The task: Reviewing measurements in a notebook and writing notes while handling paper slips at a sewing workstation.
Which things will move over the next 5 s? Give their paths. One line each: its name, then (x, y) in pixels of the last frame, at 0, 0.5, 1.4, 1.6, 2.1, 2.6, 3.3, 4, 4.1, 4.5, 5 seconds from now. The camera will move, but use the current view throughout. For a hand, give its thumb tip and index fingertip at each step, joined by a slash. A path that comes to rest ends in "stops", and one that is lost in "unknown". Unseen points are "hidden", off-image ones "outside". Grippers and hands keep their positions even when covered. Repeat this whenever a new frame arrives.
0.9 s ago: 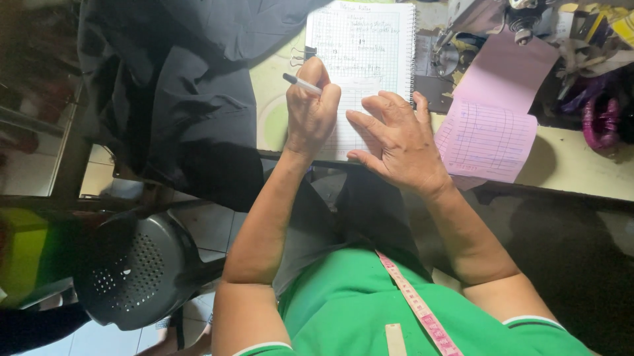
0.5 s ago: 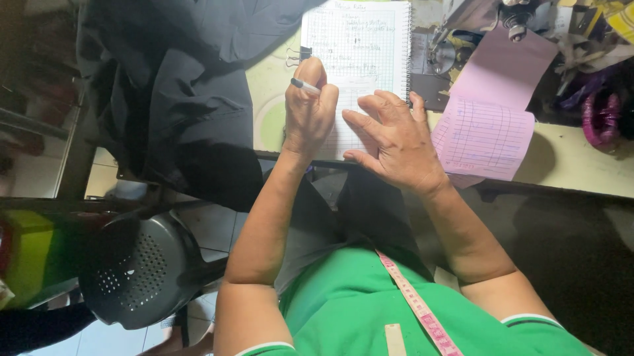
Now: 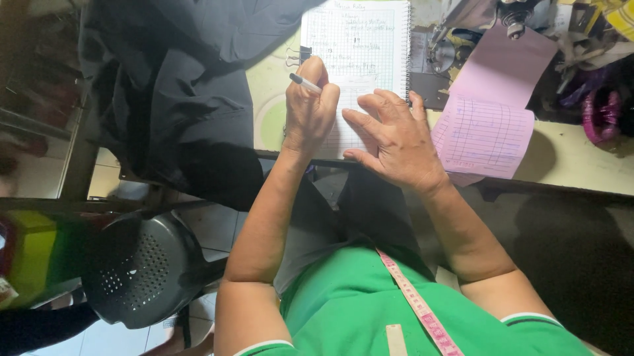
white pen with black cap: (309, 85) (311, 89) (312, 88) (311, 89) (313, 90) (282, 84) (290, 72) (301, 79) (302, 81) (284, 76) (296, 82)
left hand: (322, 89)/(318, 93) (324, 91)/(319, 93) (328, 89)/(323, 94) (329, 90)/(324, 94) (330, 93)/(325, 96) (324, 74)/(318, 72) (311, 83)/(303, 86) (314, 90)/(308, 91) (315, 90)/(310, 91) (311, 86)/(305, 90) (316, 91)/(311, 93)

